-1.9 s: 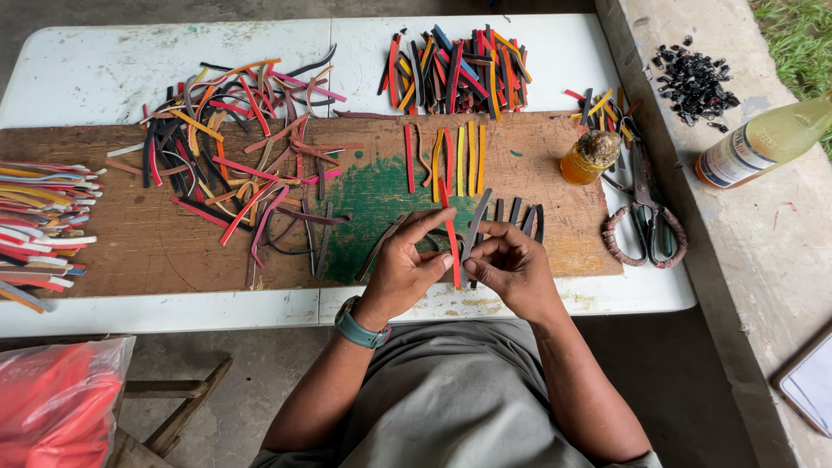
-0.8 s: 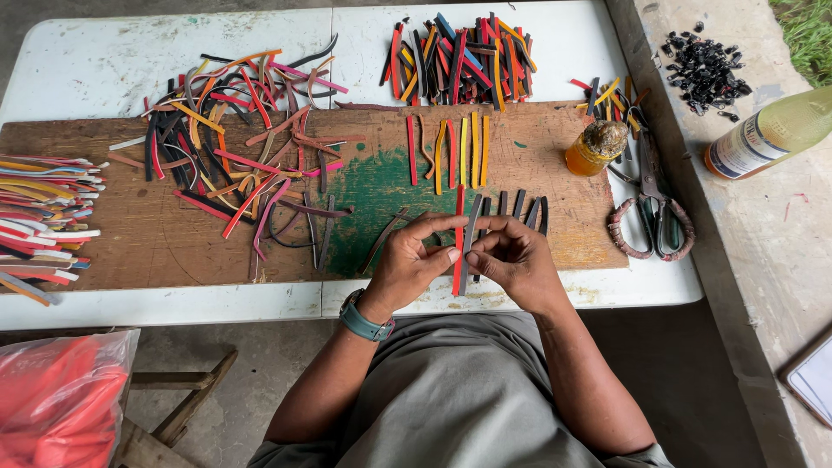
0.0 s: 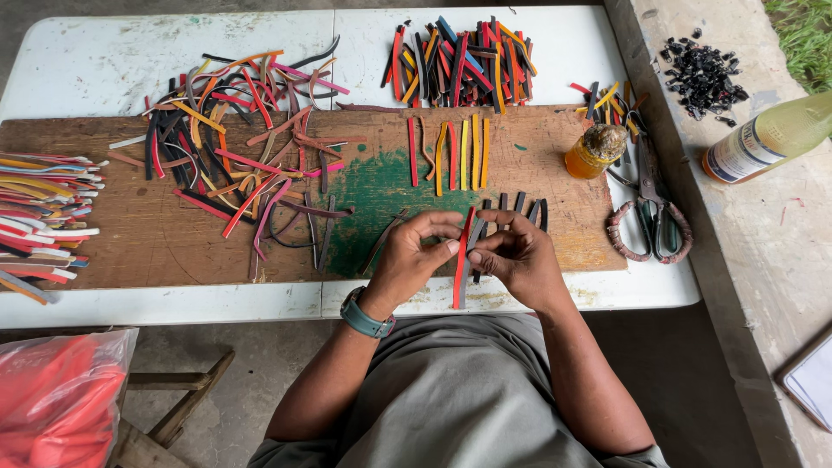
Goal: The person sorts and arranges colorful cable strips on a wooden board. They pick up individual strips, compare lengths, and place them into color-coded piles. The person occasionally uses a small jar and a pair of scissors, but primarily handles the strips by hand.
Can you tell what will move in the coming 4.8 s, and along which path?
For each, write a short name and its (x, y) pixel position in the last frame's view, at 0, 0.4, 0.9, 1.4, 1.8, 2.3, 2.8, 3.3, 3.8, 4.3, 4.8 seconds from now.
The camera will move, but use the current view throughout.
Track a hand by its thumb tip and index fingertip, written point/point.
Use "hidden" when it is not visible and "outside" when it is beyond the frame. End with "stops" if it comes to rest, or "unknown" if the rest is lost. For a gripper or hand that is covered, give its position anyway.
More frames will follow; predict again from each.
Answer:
red strip: (462, 257) (461, 259) (464, 266) (468, 271) (466, 269) (468, 270) (479, 262) (473, 269) (469, 255) (475, 243) (471, 215)
gray strip: (469, 260) (468, 263) (469, 269) (474, 272) (472, 270) (473, 272) (486, 263) (478, 270) (475, 256) (482, 245) (476, 208)
left hand: (460, 247)/(463, 219) (462, 250)/(450, 211) (461, 243)/(453, 208) (465, 242)/(457, 210) (465, 237)/(454, 205) (468, 239)/(456, 199) (474, 238)/(463, 196) (479, 231)/(476, 202) (460, 216)/(449, 190) (473, 234)/(457, 203) (475, 227)/(469, 209)
right hand: (474, 255)/(481, 217) (473, 256)/(480, 218) (477, 253)/(483, 217) (483, 243)/(492, 212) (484, 239)/(493, 216) (480, 241)/(492, 213) (489, 240)/(498, 210) (487, 237)/(493, 218) (480, 240)/(479, 237) (484, 229)/(486, 224) (494, 233)/(489, 225)

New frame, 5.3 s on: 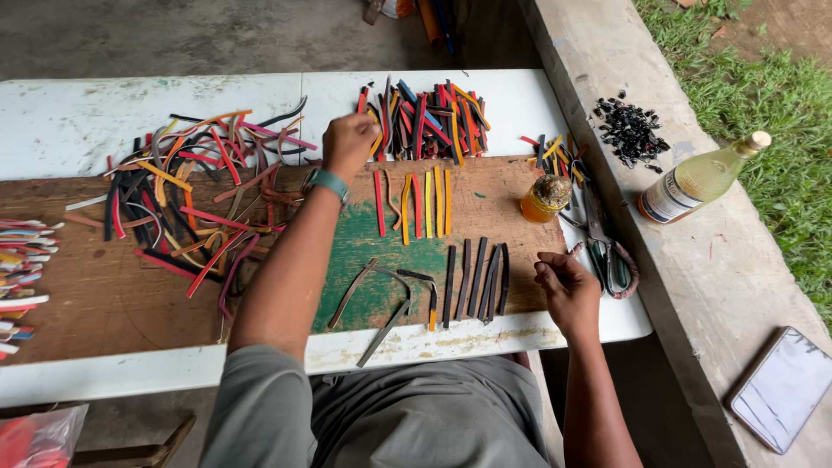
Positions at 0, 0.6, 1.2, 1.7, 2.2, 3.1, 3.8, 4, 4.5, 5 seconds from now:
golden yellow strip: (449, 202) (449, 202) (442, 205) (449, 184) (430, 235) (429, 261) (424, 259) (424, 259) (423, 263) (420, 273)
brownish gray strip: (351, 292) (351, 292) (351, 292) (331, 278) (349, 238) (410, 279) (412, 286) stops
left hand: (379, 125)/(375, 118) (340, 217)/(337, 207) (343, 260)/(341, 249) (328, 276)/(326, 276) (350, 249)/(351, 227) (413, 293)/(424, 250) (418, 301)/(421, 240) (418, 301)/(420, 239) (410, 291)/(417, 243) (410, 294)/(419, 249)
right hand: (539, 270)/(540, 260) (456, 205)/(454, 192) (472, 187)/(436, 180) (476, 191)/(479, 190) (439, 259)/(434, 236) (435, 299)/(433, 253) (435, 303)/(436, 253) (433, 302)/(436, 252) (429, 302)/(438, 251) (425, 306)/(432, 259)

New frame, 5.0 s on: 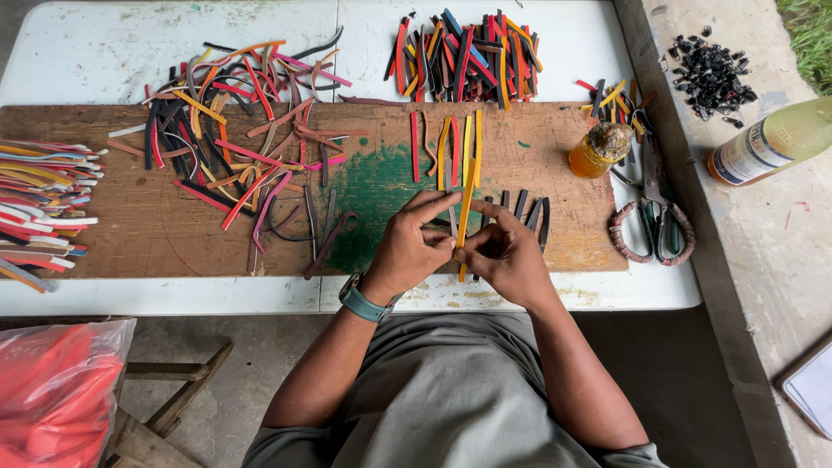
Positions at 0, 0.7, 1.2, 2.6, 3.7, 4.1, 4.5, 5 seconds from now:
golden yellow strip: (465, 211) (462, 220) (465, 223) (465, 251) (465, 262) stops
brownish gray strip: (452, 227) (450, 233) (452, 238) (458, 255) (460, 264) stops
left hand: (448, 238)/(462, 190) (449, 240)/(460, 200) (450, 239)/(460, 200) (455, 233)/(461, 209) (463, 230)/(464, 219) (460, 226)/(457, 204) (461, 228)/(455, 205) (460, 221)/(449, 206)
right hand: (463, 252)/(474, 204) (464, 247)/(473, 211) (464, 253)/(471, 216) (470, 243)/(481, 209) (474, 236)/(486, 202) (473, 238)/(477, 214) (474, 233)/(475, 225) (475, 230)/(477, 226)

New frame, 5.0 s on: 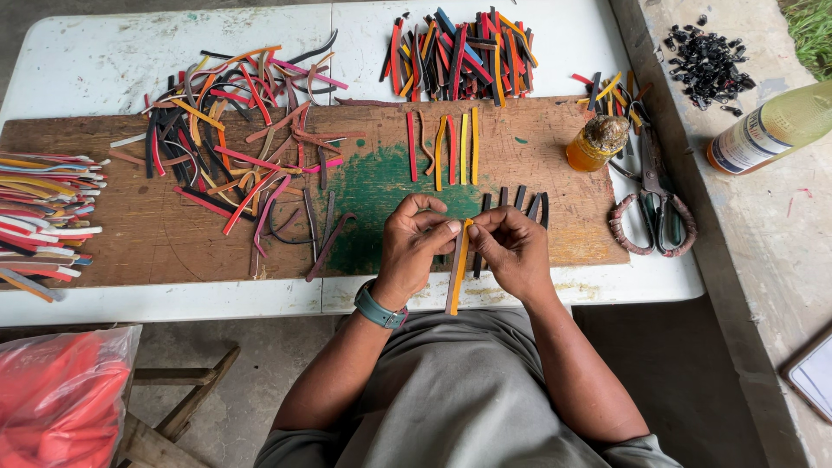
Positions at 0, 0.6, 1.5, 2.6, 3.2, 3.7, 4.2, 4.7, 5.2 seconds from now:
golden yellow strip: (460, 266) (471, 265) (474, 230) (389, 215) (392, 213) (392, 212) (392, 213) (386, 217) (391, 223)
brownish gray strip: (454, 269) (466, 265) (467, 231) (384, 216) (385, 214) (385, 213) (387, 211) (380, 215) (384, 224)
left hand: (456, 223)/(445, 207) (468, 219)/(461, 205) (469, 212)/(455, 186) (380, 231)/(371, 198) (369, 229)/(381, 218) (364, 229)/(381, 220) (365, 227)/(380, 221) (376, 221)/(377, 215) (390, 198)/(383, 180)
right hand: (472, 230)/(474, 226) (482, 230)/(485, 225) (480, 220)/(481, 200) (398, 235)/(395, 221) (380, 276)/(380, 239) (381, 268)/(381, 239) (379, 271)/(378, 239) (382, 288)/(382, 258) (515, 247)/(521, 218)

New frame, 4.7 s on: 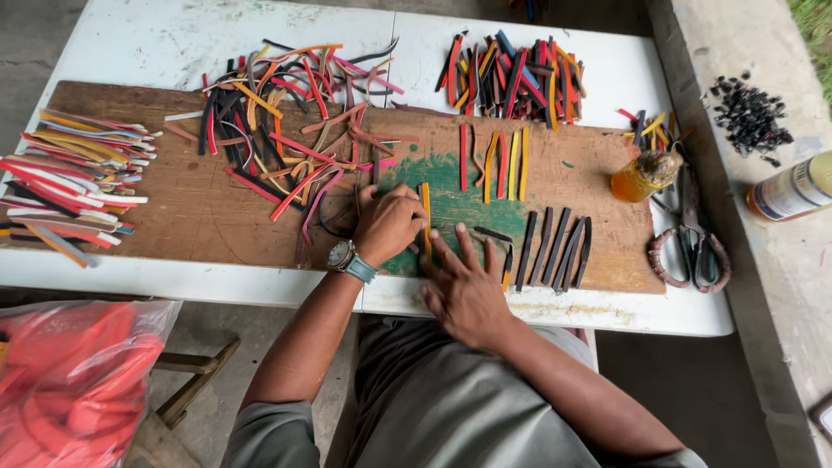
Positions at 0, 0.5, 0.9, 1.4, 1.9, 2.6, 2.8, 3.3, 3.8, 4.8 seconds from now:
golden yellow strip: (426, 218) (430, 225) (525, 86) (499, 85) stops
brownish gray strip: (421, 216) (424, 226) (518, 86) (494, 83) stops
black strip: (585, 252) (585, 252) (585, 252) (598, 246) (608, 255) (628, 231) (625, 232) (622, 232) (629, 227) (596, 226)
golden yellow strip: (524, 164) (524, 164) (524, 164) (524, 164) (524, 164) (524, 164) (524, 164) (524, 164) (535, 155) (570, 216)
left hand: (422, 221)/(422, 215) (442, 200)/(438, 181) (539, 46)/(543, 26) (436, 150)/(432, 134) (426, 248)/(423, 235) (463, 196)/(464, 184) (505, 191)/(506, 183) (544, 169)/(526, 172) (534, 157)/(534, 145) (558, 237)/(568, 208)
right hand: (427, 287)/(427, 258) (566, 262)/(576, 234) (641, 244)/(650, 231) (602, 241)/(608, 246) (612, 243)/(619, 244) (618, 250)/(626, 230) (617, 249)/(625, 222) (615, 245)/(614, 225) (617, 243)/(613, 232) (581, 251)/(581, 221)

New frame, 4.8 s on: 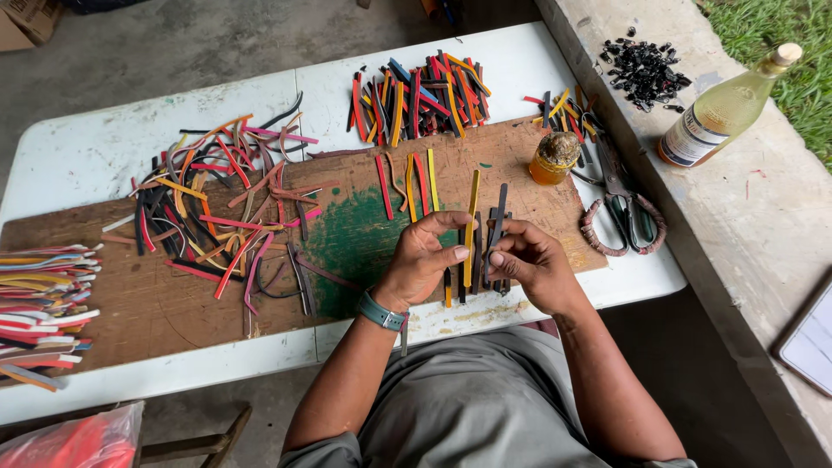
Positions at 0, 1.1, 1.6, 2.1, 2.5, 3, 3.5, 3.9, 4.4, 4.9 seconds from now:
black strip: (497, 231) (482, 249) (475, 249) (474, 250) (476, 249) (462, 253) (477, 293) (501, 252) (489, 268) (459, 263)
golden yellow strip: (471, 229) (458, 236) (452, 250) (452, 249) (452, 246) (449, 260) (448, 276) (397, 262) (428, 267) (430, 266)
left hand: (465, 252)/(468, 221) (452, 268)/(460, 227) (455, 277)/(463, 241) (456, 280)/(462, 235) (456, 282)/(461, 232) (458, 272)/(459, 250) (434, 299)/(449, 283) (418, 272)/(415, 252) (441, 286)/(446, 260) (437, 295)/(447, 258)
right hand: (496, 257)/(492, 227) (481, 268)/(474, 238) (475, 279)/(474, 236) (473, 286)/(473, 235) (473, 284)/(477, 234) (460, 294)/(466, 242) (484, 304)/(478, 288) (487, 275)/(481, 264) (463, 284)/(457, 276) (460, 296)/(453, 266)

